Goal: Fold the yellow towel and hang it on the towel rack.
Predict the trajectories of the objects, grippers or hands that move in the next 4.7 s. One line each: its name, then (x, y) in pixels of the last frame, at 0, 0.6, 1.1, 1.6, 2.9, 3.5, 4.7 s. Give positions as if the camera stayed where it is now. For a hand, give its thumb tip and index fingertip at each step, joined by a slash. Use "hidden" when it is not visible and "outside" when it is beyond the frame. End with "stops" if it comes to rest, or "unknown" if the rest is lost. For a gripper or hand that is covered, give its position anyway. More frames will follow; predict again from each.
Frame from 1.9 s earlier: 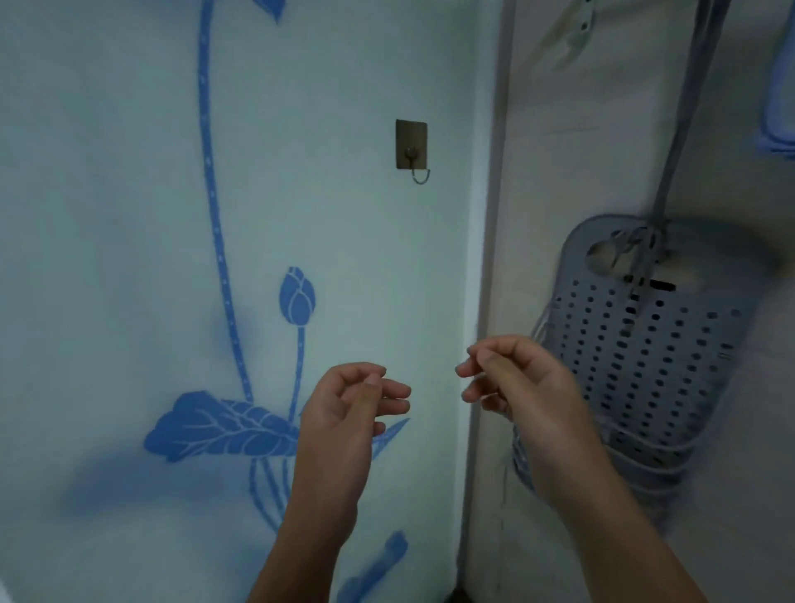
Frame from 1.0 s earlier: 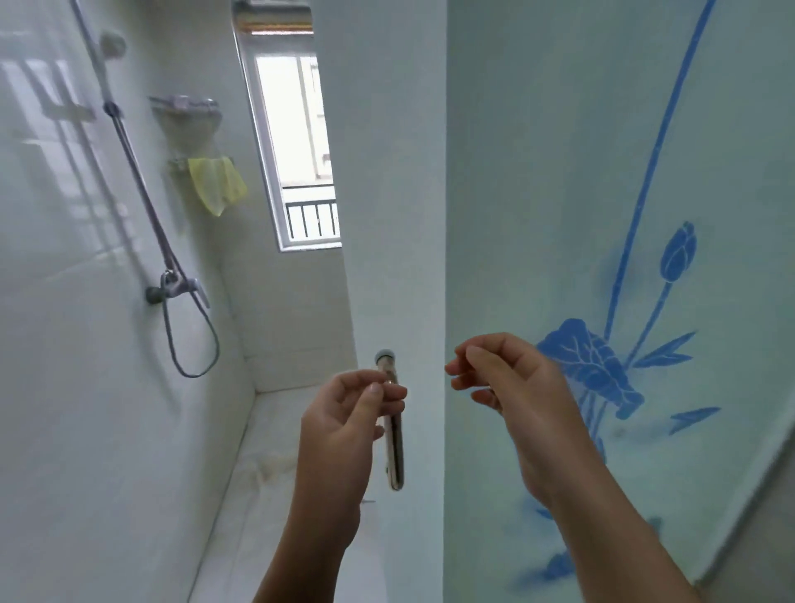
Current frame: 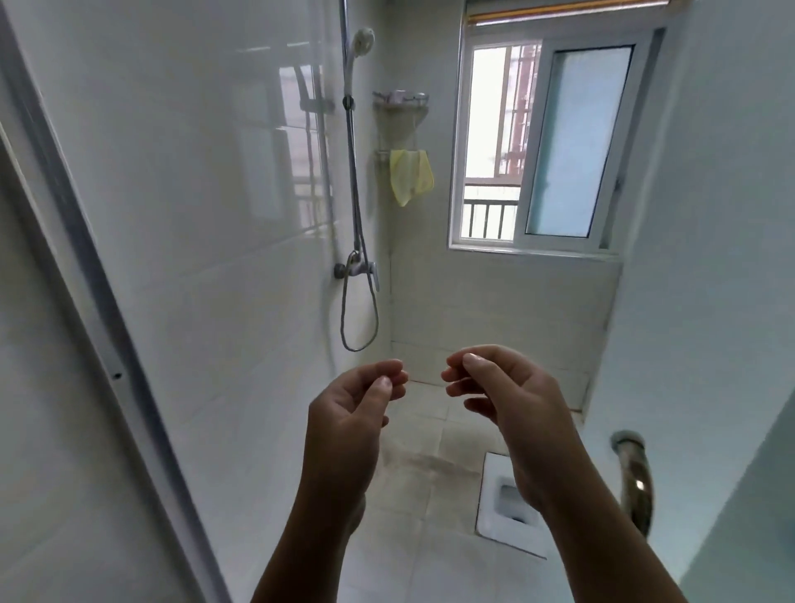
left hand: (380, 375)/(404, 363) (296, 284)/(308, 274) (368, 242)/(376, 233) (392, 224)/(398, 216) (419, 201)/(424, 196) (400, 182)/(401, 179) (400, 158)/(401, 160)
right hand: (464, 356)/(443, 363) (352, 277)/(334, 277) (414, 238)/(402, 238) (426, 218)/(418, 218) (441, 194)/(437, 194) (428, 182)/(425, 182) (420, 158)/(419, 161)

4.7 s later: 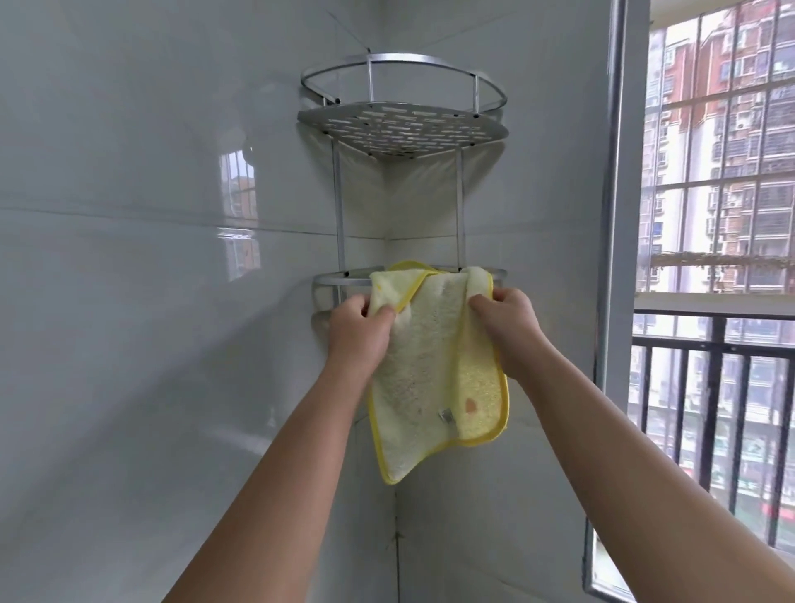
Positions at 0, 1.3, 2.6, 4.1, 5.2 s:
yellow patterned towel: (436, 363) outside hidden hidden hidden
left hand: (389, 304)/(393, 310) (417, 466)/(426, 461) unknown
right hand: (474, 300)/(471, 307) (453, 436)/(440, 434) unknown

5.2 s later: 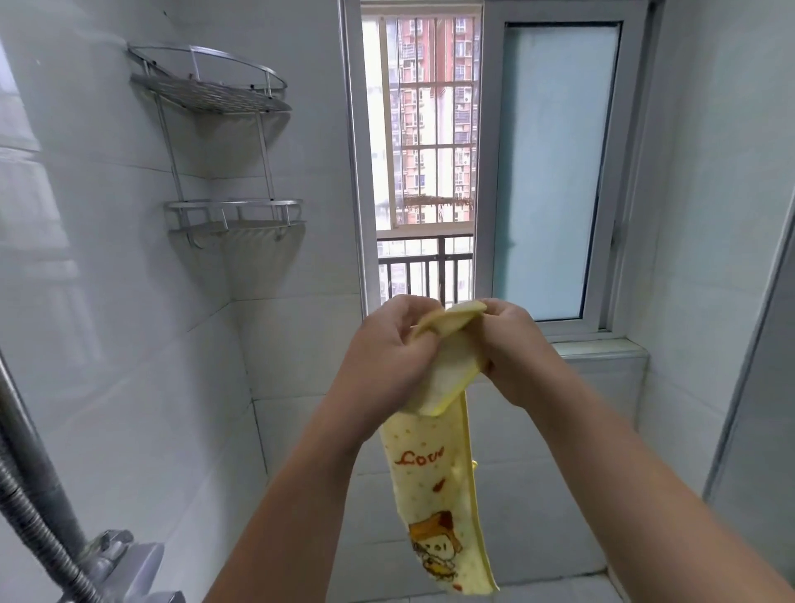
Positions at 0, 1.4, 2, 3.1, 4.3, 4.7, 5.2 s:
yellow patterned towel: (436, 445) (427, 468) (441, 449) (437, 464) (450, 457) (440, 459) (445, 478)
left hand: (452, 325)/(452, 304) (414, 323)/(443, 318) (401, 332)/(424, 314) (418, 318)/(408, 329) (435, 297)/(440, 285) (436, 295)/(436, 283) (430, 310)/(425, 296)
right hand: (445, 316)/(443, 308) (414, 320)/(447, 336) (437, 294)/(444, 312) (462, 323)/(461, 326) (481, 299)/(466, 303) (466, 325)/(481, 306) (467, 319)/(479, 321)

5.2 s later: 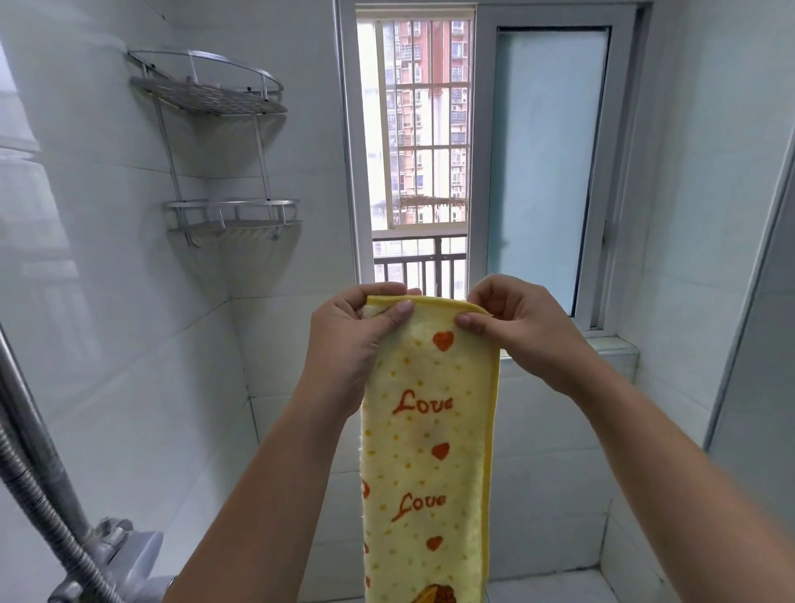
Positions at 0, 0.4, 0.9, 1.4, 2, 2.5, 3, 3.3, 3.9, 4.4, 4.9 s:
yellow patterned towel: (429, 460) (463, 469) (549, 499) (660, 558) outside hidden hidden hidden hidden hidden hidden
left hand: (415, 303)/(411, 290) (447, 323)/(436, 316) (540, 343)/(542, 349) (584, 351)/(597, 363) outside unknown
right hand: (450, 312)/(462, 314) (473, 309)/(488, 306) (592, 358)/(557, 343) (684, 403)/(639, 408) outside unknown

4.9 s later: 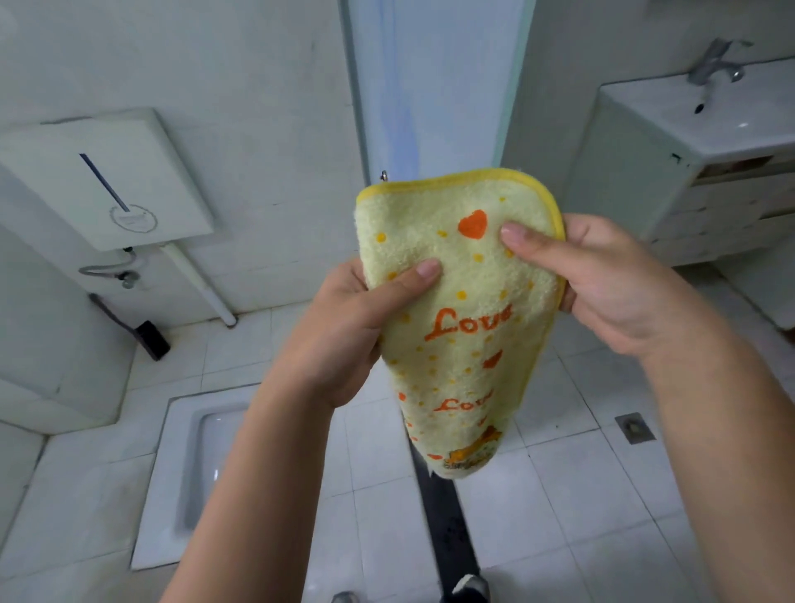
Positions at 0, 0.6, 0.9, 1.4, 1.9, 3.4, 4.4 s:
yellow patterned towel: (460, 326) (653, 256) (672, 194) (634, 110) (641, 71) outside outside
left hand: (435, 270)/(460, 265) (639, 186)/(662, 183) (664, 114)/(671, 119) (613, 49)/(611, 86) outside/(600, 35) outside outside
right hand: (505, 236)/(476, 254) (702, 165)/(670, 181) (712, 106)/(692, 121) (662, 36)/(644, 56) outside/(655, 15) outside outside

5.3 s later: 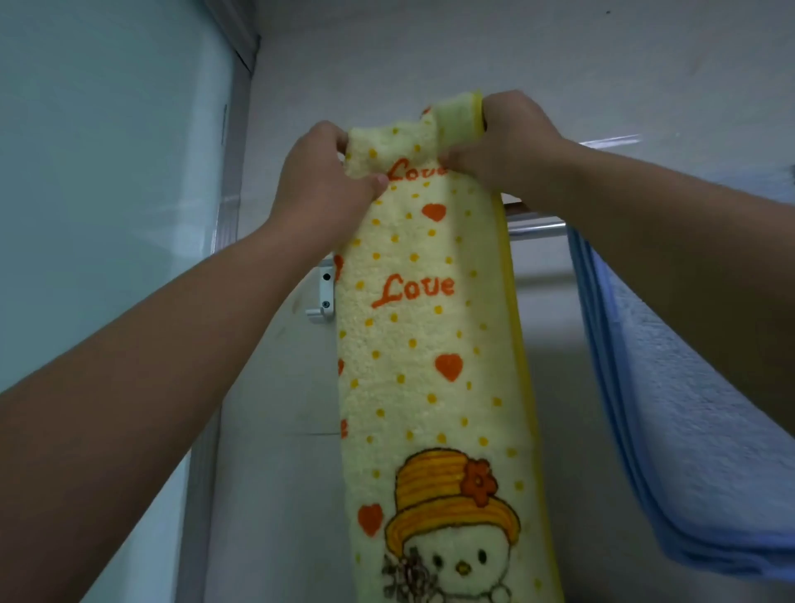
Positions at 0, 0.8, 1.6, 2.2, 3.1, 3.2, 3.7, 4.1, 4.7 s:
yellow patterned towel: (432, 385) (439, 406) (451, 423) (448, 424) (448, 421) (445, 414) (451, 415) (452, 419) (453, 410)
left hand: (392, 165)/(361, 143) (422, 173)/(399, 219) (413, 190)/(402, 230) (408, 180)/(372, 231) (418, 180)/(407, 222) (416, 175)/(406, 222) (397, 225)/(375, 199) (385, 263)/(377, 267) (378, 254)/(393, 262)
right hand: (437, 142)/(435, 121) (485, 183)/(492, 181) (418, 187)/(456, 223) (421, 187)/(459, 222) (424, 198)/(443, 205) (434, 191)/(439, 202) (430, 202)/(440, 208) (507, 231)/(513, 190) (484, 253)/(482, 260)

